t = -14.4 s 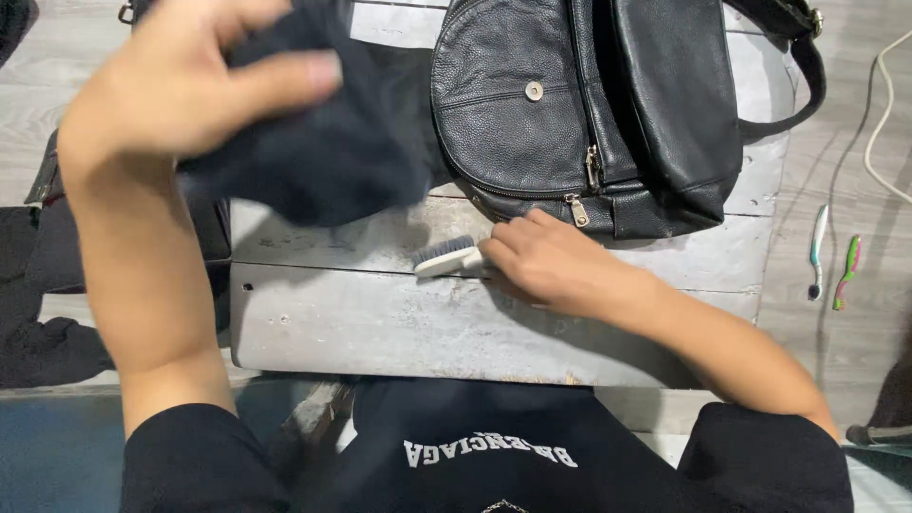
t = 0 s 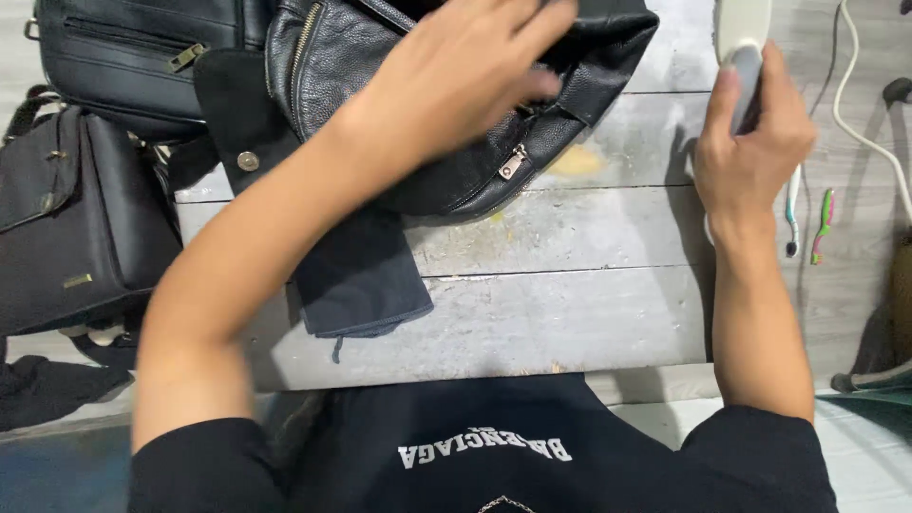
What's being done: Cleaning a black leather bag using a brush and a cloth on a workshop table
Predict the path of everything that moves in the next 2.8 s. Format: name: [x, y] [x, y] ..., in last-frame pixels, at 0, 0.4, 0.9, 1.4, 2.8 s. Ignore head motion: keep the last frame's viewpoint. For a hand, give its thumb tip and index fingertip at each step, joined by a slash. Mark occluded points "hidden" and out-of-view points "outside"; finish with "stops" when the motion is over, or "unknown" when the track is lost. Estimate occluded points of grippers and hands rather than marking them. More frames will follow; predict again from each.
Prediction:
dark cleaning cloth: [359, 274] [359, 274] [353, 286] [559, 168] [579, 227]
white and grey scrub brush: [742, 57] [695, 69] [704, 91] stops
right hand: [727, 75]/[739, 64] [682, 81]/[724, 46] [662, 138]/[718, 82] [567, 201]/[550, 179] [616, 207]/[547, 159]

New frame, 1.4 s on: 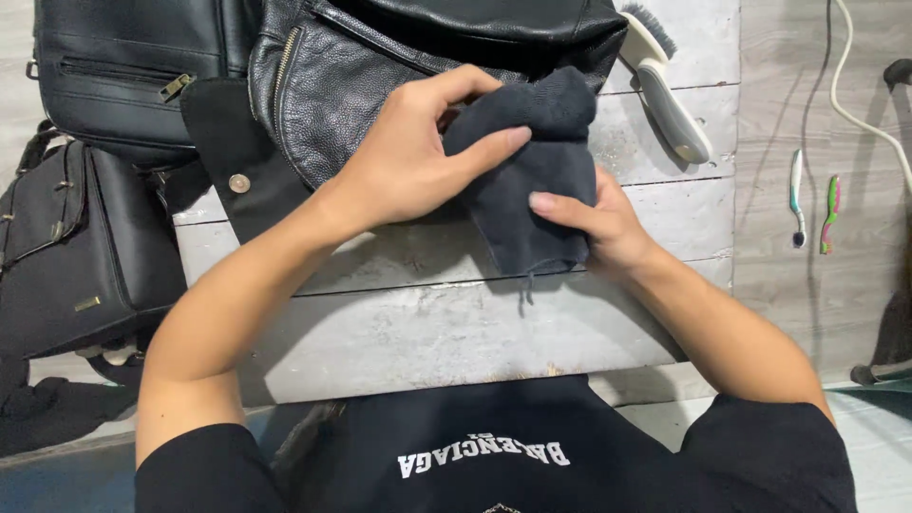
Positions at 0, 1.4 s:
dark cleaning cloth: [530, 171] [554, 228]
left hand: [521, 135]/[511, 115] [557, 282]/[555, 255]
right hand: [539, 202]/[524, 182] [584, 206]/[519, 163]

